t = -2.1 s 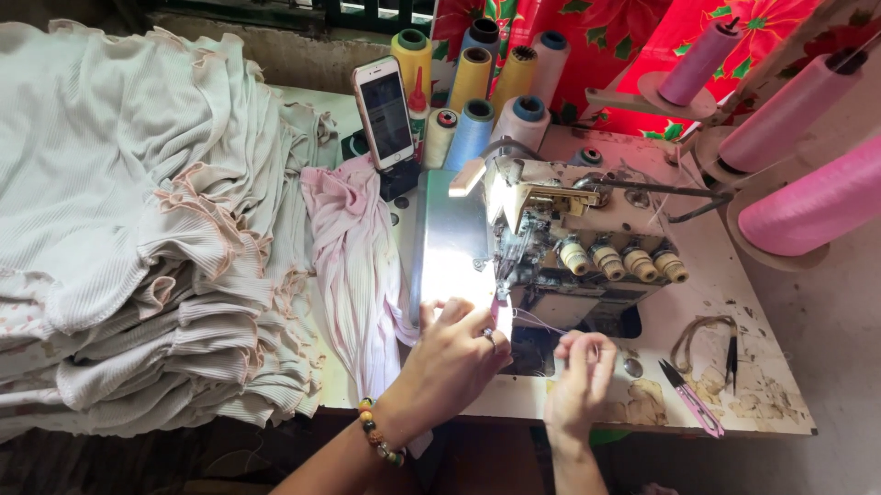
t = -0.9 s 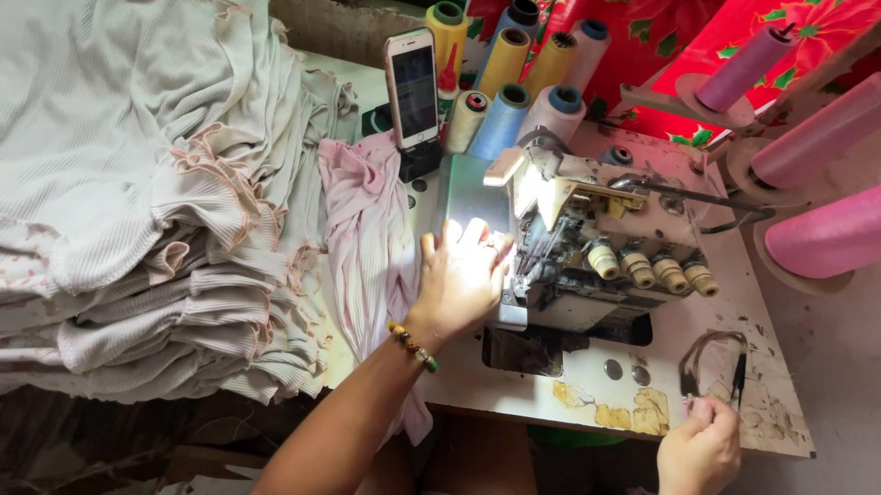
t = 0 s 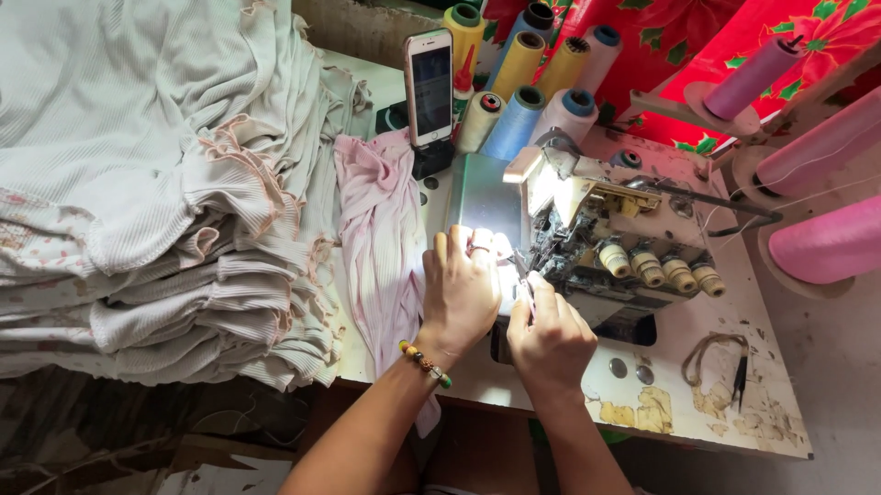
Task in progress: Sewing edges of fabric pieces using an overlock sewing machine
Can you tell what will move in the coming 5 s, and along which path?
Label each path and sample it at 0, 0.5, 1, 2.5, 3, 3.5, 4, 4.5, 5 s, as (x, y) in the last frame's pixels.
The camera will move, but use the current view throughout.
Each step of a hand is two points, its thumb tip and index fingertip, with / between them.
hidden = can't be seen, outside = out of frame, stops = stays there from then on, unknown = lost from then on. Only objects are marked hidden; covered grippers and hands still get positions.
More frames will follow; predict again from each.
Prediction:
pink ribbed fabric: (380, 247) (380, 247) (386, 275) (401, 266) (403, 258) (400, 253) (392, 247) stops
pink-handled thread snips: (524, 285) (538, 385) (512, 446) (546, 370) (545, 350) stops
left hand: (482, 262)/(483, 259) (401, 255)/(382, 236) (425, 438)/(395, 467) (510, 270)/(494, 270) (520, 240)/(501, 241) (518, 265)/(503, 276) (550, 337)/(521, 335) (515, 286)/(503, 287) (520, 302)/(507, 293)
right hand: (525, 292)/(535, 281) (521, 380)/(534, 373) (477, 437)/(480, 442) (511, 362)/(518, 355) (507, 328)/(514, 328) (508, 324)/(519, 319) (516, 328)/(520, 329) stops

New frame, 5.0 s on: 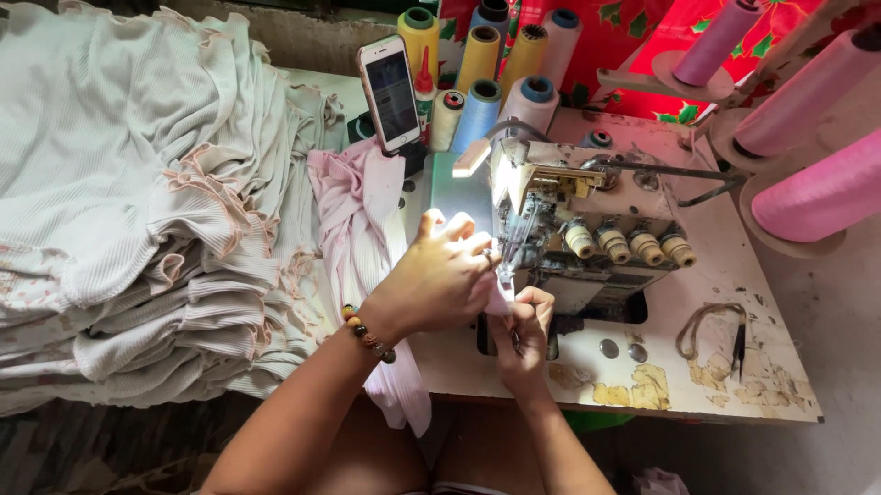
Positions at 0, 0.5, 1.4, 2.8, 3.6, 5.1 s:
pink ribbed fabric: (369, 247) (364, 252) (363, 248) (350, 257) (366, 309) (389, 270)
pink-handled thread snips: (515, 334) (518, 334) (518, 327) (507, 275) (482, 401) (551, 357)
left hand: (489, 289)/(477, 282) (499, 316)/(489, 310) (499, 300)/(493, 298) (426, 230)/(418, 197) (386, 404)/(398, 406) (491, 290)/(501, 297)
right hand: (494, 314)/(497, 313) (500, 316)/(502, 313) (499, 311)/(515, 305) (505, 292)/(519, 288) (453, 400)/(445, 395) (527, 336)/(532, 318)

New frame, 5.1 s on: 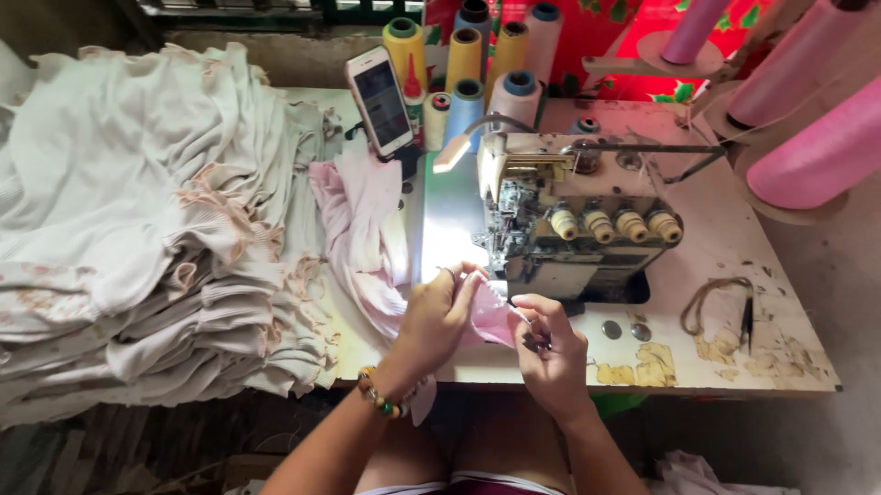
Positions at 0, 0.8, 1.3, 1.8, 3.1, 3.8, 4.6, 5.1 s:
pink ribbed fabric: (379, 268) (377, 267) (377, 264) (383, 257) (376, 257) (367, 254) stops
pink-handled thread snips: (538, 341) (548, 311) (531, 314) (528, 308) (505, 356) (510, 335) (514, 345) (512, 344)
left hand: (476, 281)/(488, 287) (495, 326)/(484, 305) (479, 266)/(469, 261) (481, 231)/(472, 229) (472, 262)/(473, 252) (475, 257)/(461, 269) (490, 326)/(495, 320) (490, 295)/(485, 292)
right hand: (514, 323)/(517, 304) (523, 293)/(519, 300) (520, 300)/(516, 302) (515, 293)/(514, 295) (488, 327)/(493, 324) (494, 309)/(491, 298) (491, 331)/(493, 313) (490, 329)/(494, 324)

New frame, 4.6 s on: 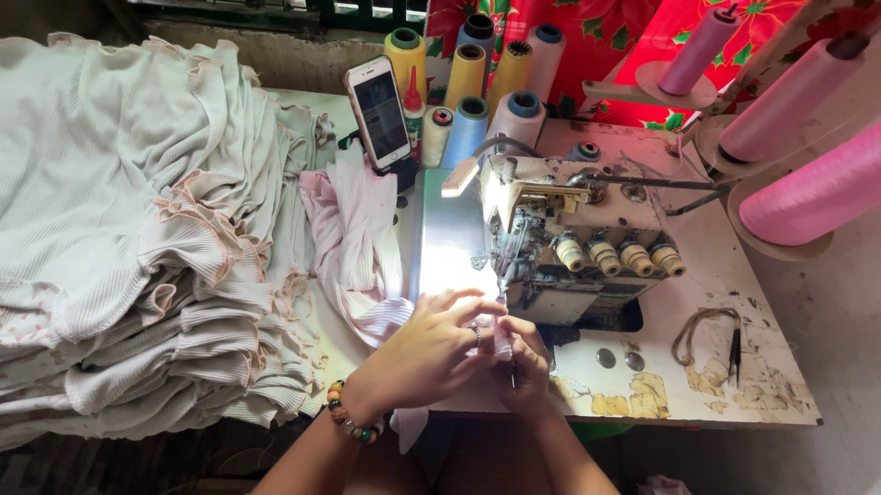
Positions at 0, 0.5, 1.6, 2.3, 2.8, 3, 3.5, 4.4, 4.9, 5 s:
pink ribbed fabric: (365, 275) (366, 274) (360, 266) (355, 259) (353, 259) (348, 263) (353, 269) (357, 284) stops
pink-handled thread snips: (513, 371) (512, 371) (514, 349) (518, 307) (487, 276) (489, 275) (488, 277) (492, 397) (426, 427) (431, 424)
left hand: (496, 356)/(500, 349) (494, 321)/(488, 318) (488, 290)/(479, 284) (464, 259)/(452, 256) (450, 275)/(445, 280) (446, 272)/(432, 266) (425, 281)/(417, 277) (411, 419)/(400, 446) (362, 331)/(359, 335) (370, 322)/(365, 320)
right hand: (490, 356)/(492, 337) (489, 354)/(494, 350) (496, 327)/(499, 311) (516, 321)/(521, 325) (488, 293)/(502, 295) (490, 292)/(506, 293) (488, 292)/(507, 274) (464, 389)/(456, 387) (420, 425)/(423, 406) (427, 425)/(426, 404)

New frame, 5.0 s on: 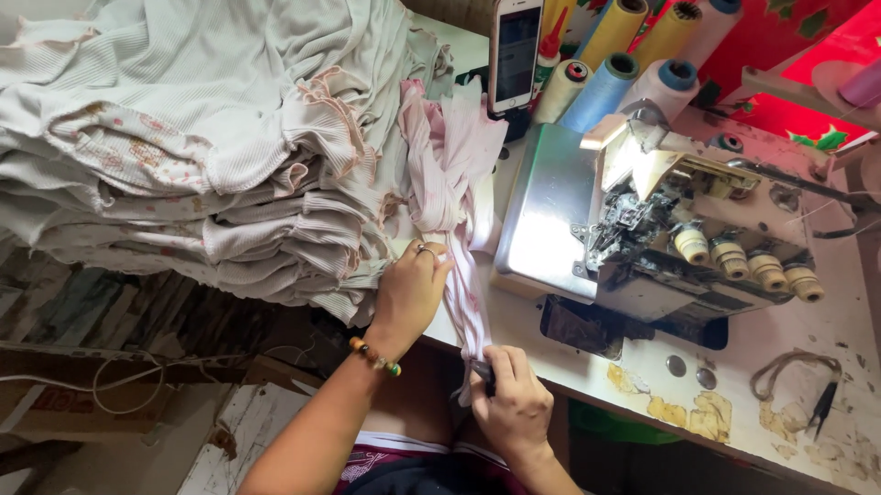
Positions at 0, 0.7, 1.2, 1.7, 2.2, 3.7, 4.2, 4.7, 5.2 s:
pink ribbed fabric: (447, 220) (447, 228) (460, 241) (460, 234) (473, 219) (473, 198) (468, 195) (468, 195) (463, 189)
pink-handled thread snips: (485, 374) (514, 404) (594, 393) (590, 400) (614, 371) (590, 329) stops
left hand: (450, 263)/(444, 259) (577, 319)/(611, 301) (546, 409)/(556, 400) (565, 351)/(564, 349) (581, 367)/(579, 346) (591, 241)/(565, 260) (609, 309)/(580, 307) (581, 256)/(565, 253) (582, 297)/(574, 279)
right hand: (480, 375)/(485, 355) (480, 405)/(489, 392) (565, 401)/(556, 373) (559, 386)/(548, 374) (586, 348)/(574, 354) (565, 301)/(578, 301) (575, 307)/(574, 311) stops

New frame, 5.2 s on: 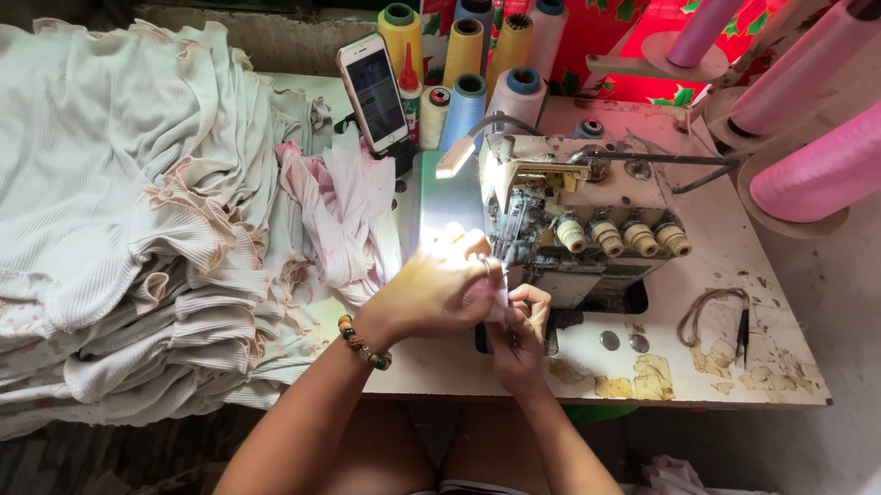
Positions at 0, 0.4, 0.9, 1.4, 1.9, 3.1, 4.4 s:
pink ribbed fabric: (352, 237) (351, 237) (349, 238) (347, 237) (344, 232) (344, 223) (384, 314)
pink-handled thread snips: (512, 334) (513, 331) (518, 339) (515, 326) (528, 340) (501, 299) (521, 316)
left hand: (490, 308)/(480, 292) (485, 299)/(472, 298) (495, 327)/(479, 324) (490, 286)/(477, 284) (473, 242)/(466, 230) (385, 250)/(362, 218) (381, 260)/(369, 238)
right hand: (495, 317)/(492, 318) (493, 313)/(496, 313) (495, 319)/(494, 314) (493, 312)/(497, 299) (505, 312)/(511, 322) (498, 311)/(510, 298) (513, 323)/(527, 304)

